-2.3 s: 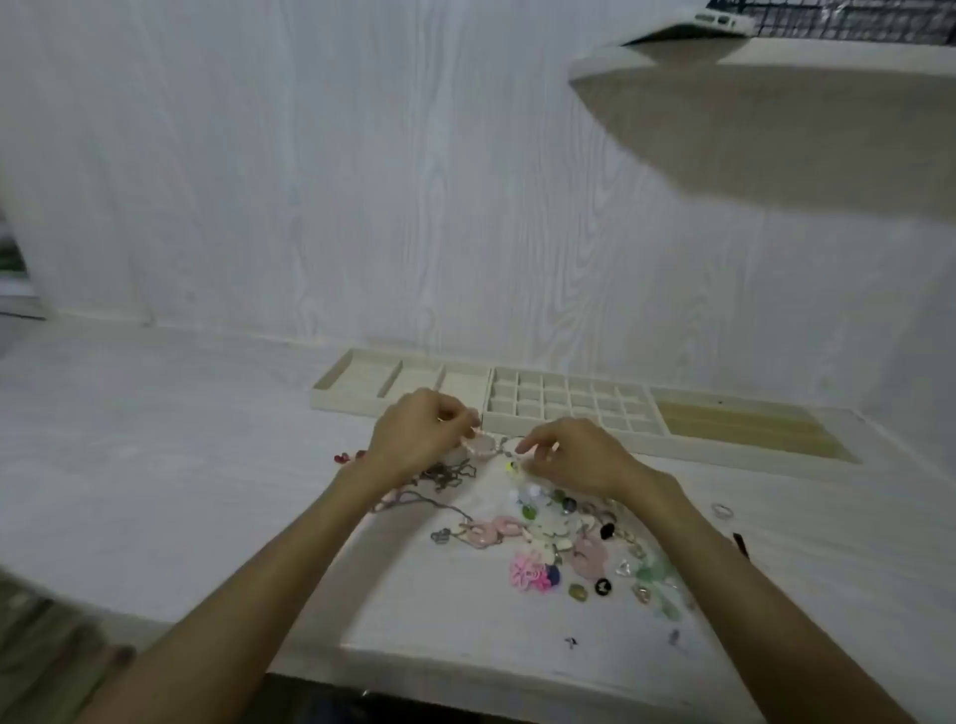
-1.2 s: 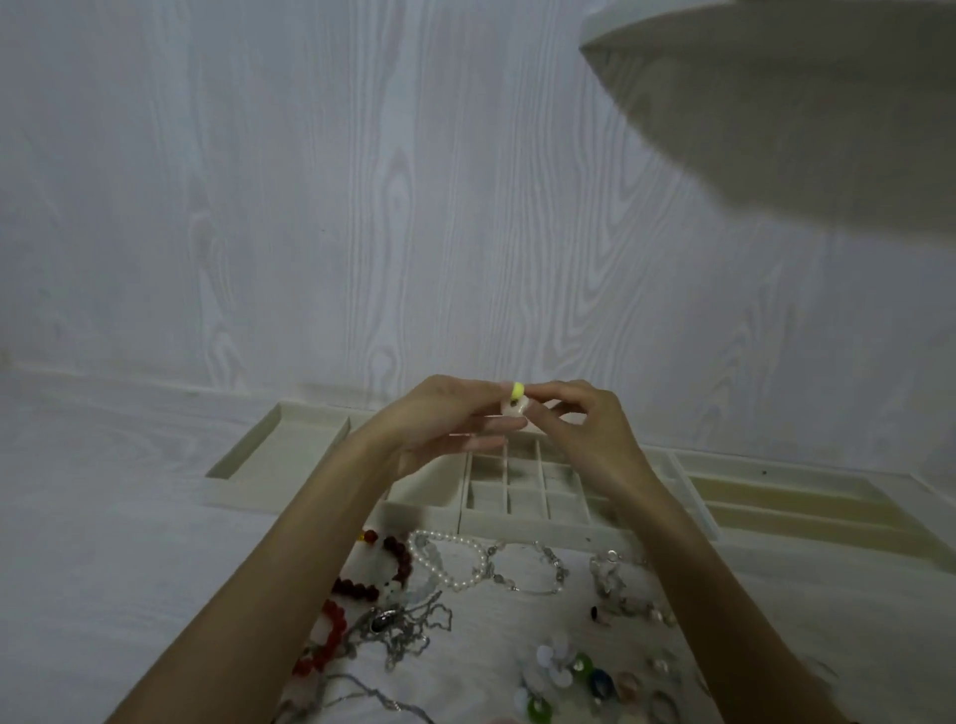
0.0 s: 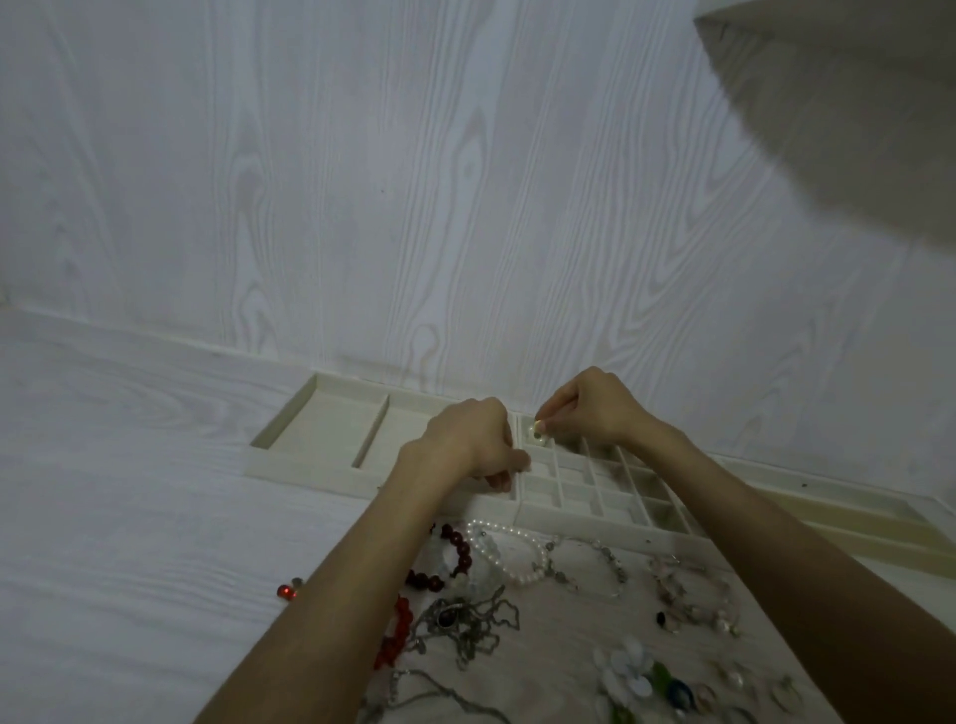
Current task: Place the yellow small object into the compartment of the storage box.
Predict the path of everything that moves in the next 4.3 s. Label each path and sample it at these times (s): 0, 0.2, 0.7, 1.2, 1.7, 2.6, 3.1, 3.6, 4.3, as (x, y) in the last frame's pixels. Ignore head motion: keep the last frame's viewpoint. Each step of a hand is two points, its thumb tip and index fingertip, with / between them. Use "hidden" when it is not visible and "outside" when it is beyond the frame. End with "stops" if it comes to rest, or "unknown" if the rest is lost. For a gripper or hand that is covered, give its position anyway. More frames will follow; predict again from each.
white flower earring with red center: hidden hidden hidden hidden hidden hidden hidden (608, 584) (546, 549)
pink knotted flower earrings: outside outside outside outside outside (580, 659) (529, 642) stops
left hand: (531, 456)/(509, 476) (530, 455)/(512, 471) (533, 458)/(513, 467) (626, 570)/(621, 570) outside (566, 673)/(601, 609) (528, 589)/(563, 558) (595, 549)/(606, 557) (577, 578)/(572, 561)
right hand: (536, 426)/(535, 419) (531, 431)/(534, 420) (547, 424)/(553, 404) (666, 667)/(645, 646) outside/(647, 692) (695, 723)/(669, 593) (600, 645)/(573, 607) (644, 635)/(657, 634) (664, 682)/(625, 649)

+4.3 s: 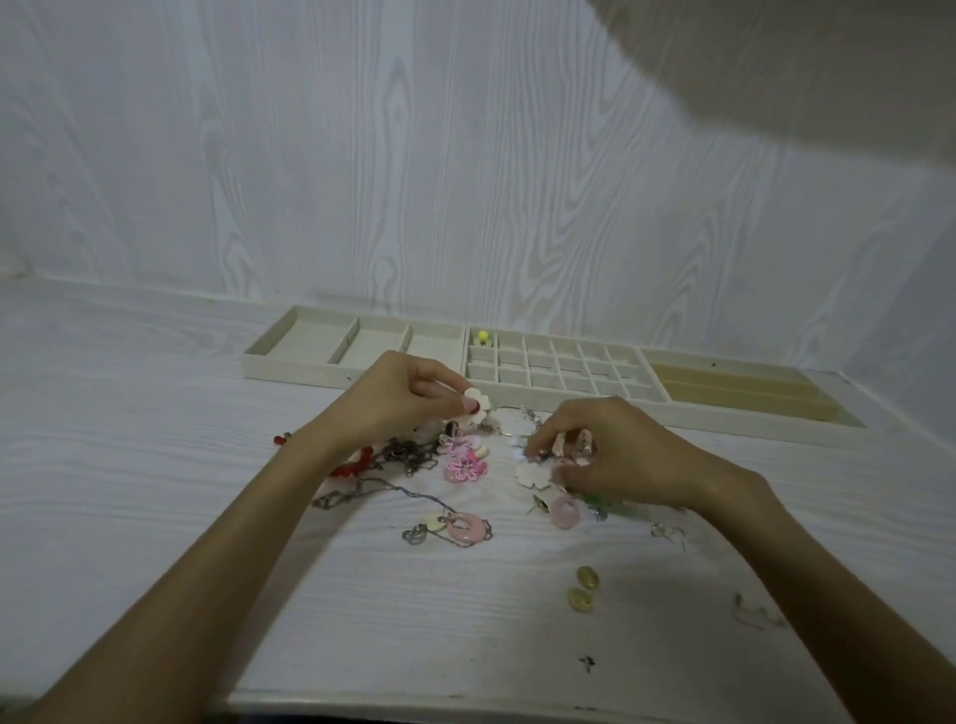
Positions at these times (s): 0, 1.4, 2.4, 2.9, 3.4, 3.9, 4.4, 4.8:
yellow bead earring with white flower: (276, 496) (276, 496) (407, 346) (505, 302) (483, 333) (480, 340) stops
white flower earring with red center: (474, 405) (386, 390) (429, 470) stops
left hand: (481, 404)/(479, 396) (381, 391)/(381, 381) (409, 331)/(407, 348) (516, 288)/(501, 313) (472, 280)/(470, 298) (452, 312)/(471, 320) (467, 324)/(480, 327) (463, 322)/(486, 325)
right hand: (549, 471)/(520, 452) (430, 397)/(415, 384) (433, 343)/(425, 306) (500, 304)/(500, 289) (479, 334)/(482, 332) (481, 326)/(481, 330) (480, 333)/(482, 337) (502, 318)/(492, 319)

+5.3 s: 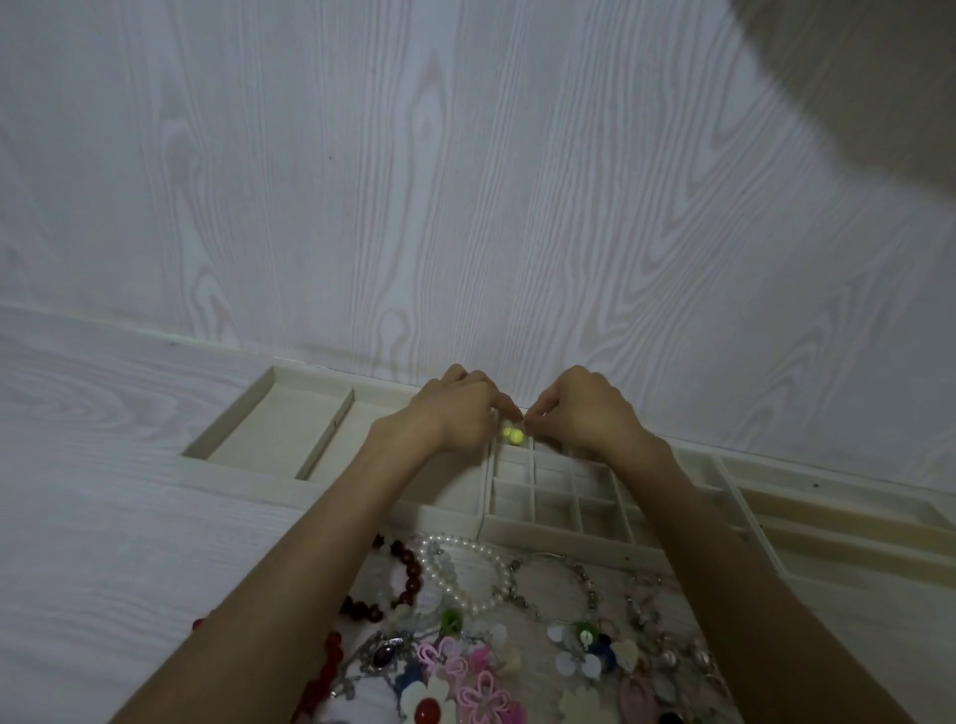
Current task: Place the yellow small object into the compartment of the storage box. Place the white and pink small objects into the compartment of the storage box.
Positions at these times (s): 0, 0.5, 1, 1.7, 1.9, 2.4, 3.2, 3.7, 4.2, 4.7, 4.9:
yellow bead earring with white flower: (517, 436) (530, 401) (521, 414) (516, 428) (516, 430) stops
left hand: (477, 413)/(522, 407) (525, 385)/(518, 403) (526, 409)/(518, 397) (514, 411)/(513, 410) (512, 411)/(511, 417) (483, 436)/(491, 423) (478, 425)/(515, 416) (466, 438)/(514, 434) (462, 438)/(492, 419) (477, 657)/(474, 652) (488, 689)/(467, 664)
right hand: (519, 422)/(526, 421) (543, 394)/(545, 405) (520, 420)/(522, 414) (521, 430)/(515, 432) (536, 419)/(515, 419) (559, 407)/(507, 411) (559, 408)/(519, 418) (565, 414)/(527, 422) (597, 459)/(566, 466) (495, 716)/(483, 701) outside

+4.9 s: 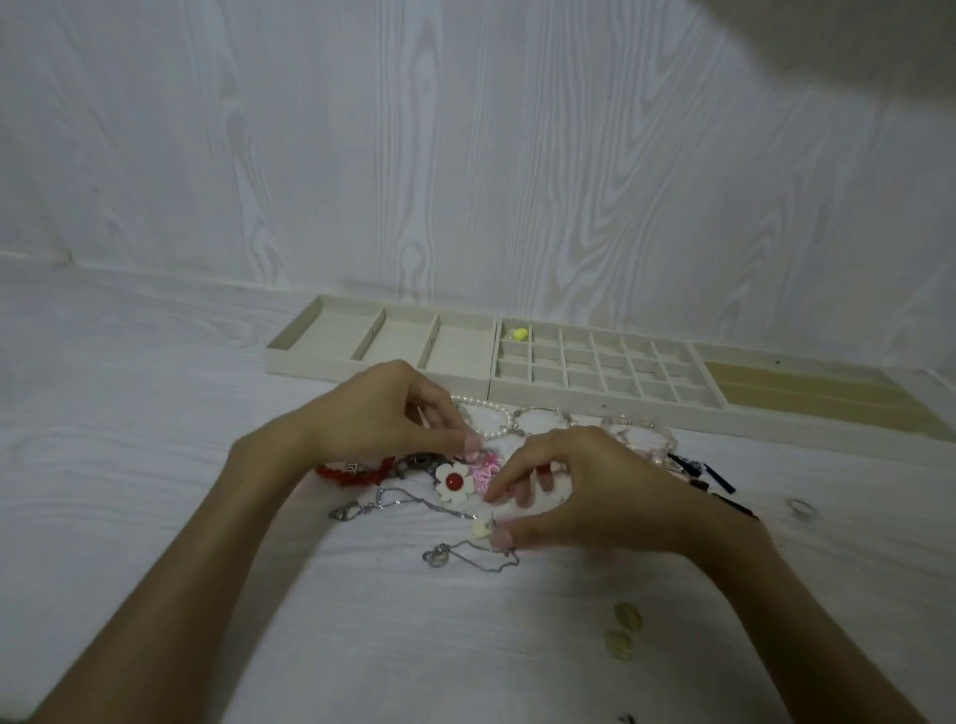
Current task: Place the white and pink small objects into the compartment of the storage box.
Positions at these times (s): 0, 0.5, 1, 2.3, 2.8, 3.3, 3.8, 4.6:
pink hoop earring with white heart: (497, 533) (514, 412) (523, 411) (515, 336) (521, 351) stops
left hand: (488, 440)/(477, 443) (505, 355)/(544, 384) (520, 386)/(522, 367) (522, 330)/(515, 331) (519, 343)/(518, 341) (512, 342)/(516, 345) (511, 335)/(522, 344) (484, 339)/(497, 336)
right hand: (486, 538)/(482, 504) (525, 399)/(504, 388) (528, 385)/(521, 378) (522, 323)/(520, 336) (517, 340)/(532, 344) (516, 339)/(525, 331) (545, 337)/(518, 339) (559, 342)/(540, 347)

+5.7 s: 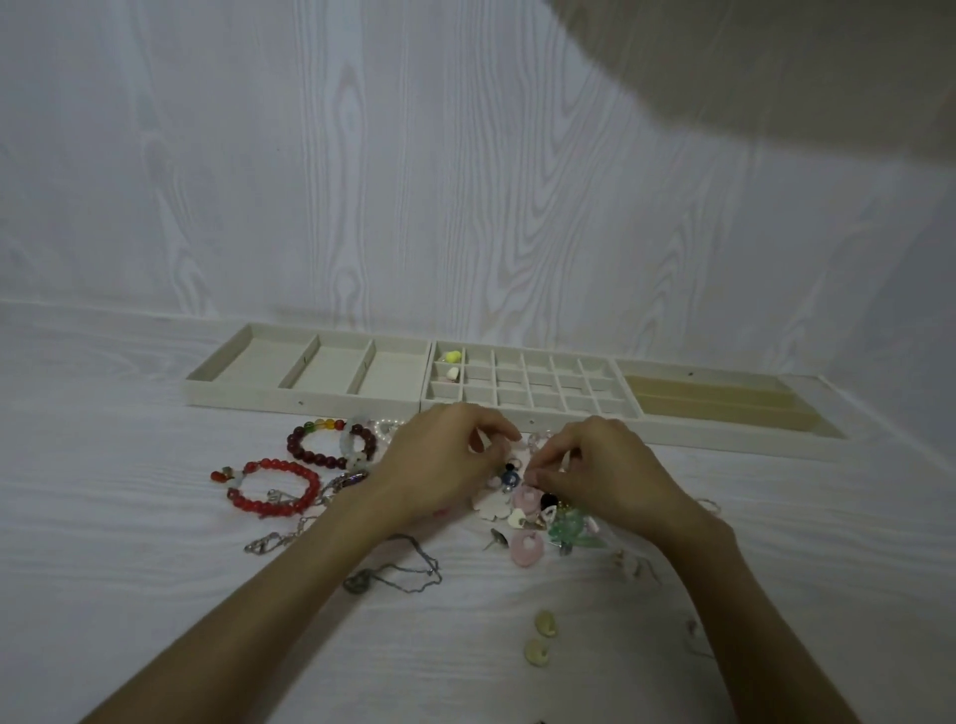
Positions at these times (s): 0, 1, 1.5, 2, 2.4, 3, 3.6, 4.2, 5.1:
pink hoop earring with white heart: (526, 502) (495, 403) (456, 317) (446, 367) (445, 369) stops
left hand: (508, 438)/(522, 436) (496, 391)/(501, 371) (455, 300)/(445, 294) (448, 350)/(441, 343) (449, 360)/(439, 349) (452, 365)/(440, 349) (409, 353)/(448, 352) (412, 355)/(444, 351) (420, 355)/(430, 358)
right hand: (523, 475)/(519, 476) (515, 390)/(483, 384) (457, 319)/(463, 317) (443, 364)/(450, 366) (450, 363)/(441, 366) (475, 363)/(441, 376) (485, 355)/(445, 356) (480, 353)/(445, 353) (492, 400)/(468, 401)

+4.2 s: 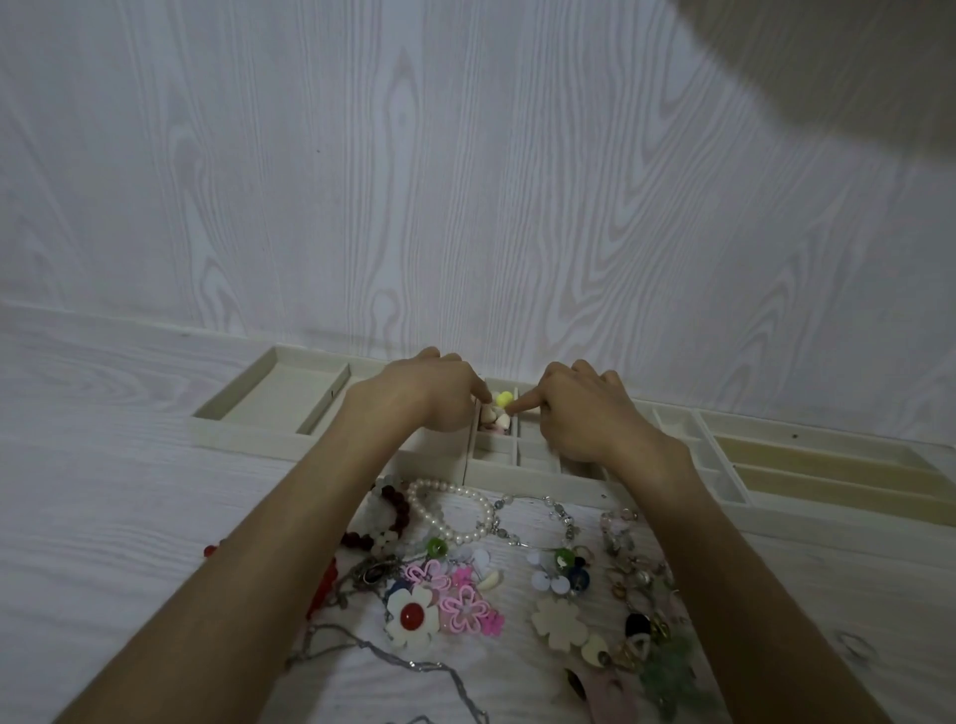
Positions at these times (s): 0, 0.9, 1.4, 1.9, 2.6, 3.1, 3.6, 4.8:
pink hoop earring: (609, 696) (609, 696) (608, 690) (591, 619) (563, 493) (539, 358) (507, 424) (492, 443)
left hand: (458, 398)/(495, 392) (477, 415)/(487, 416) (584, 641)/(604, 629) (542, 575)/(578, 582) (541, 491)/(556, 477) (527, 358)/(532, 352) (500, 403)/(491, 395) (496, 442)/(498, 423)
right hand: (540, 400)/(496, 396) (569, 482)/(534, 476) (624, 722)/(611, 681) (599, 646)/(590, 646) (591, 513)/(569, 542) (551, 355)/(539, 351) (503, 429)/(513, 427) (492, 443)/(487, 446)

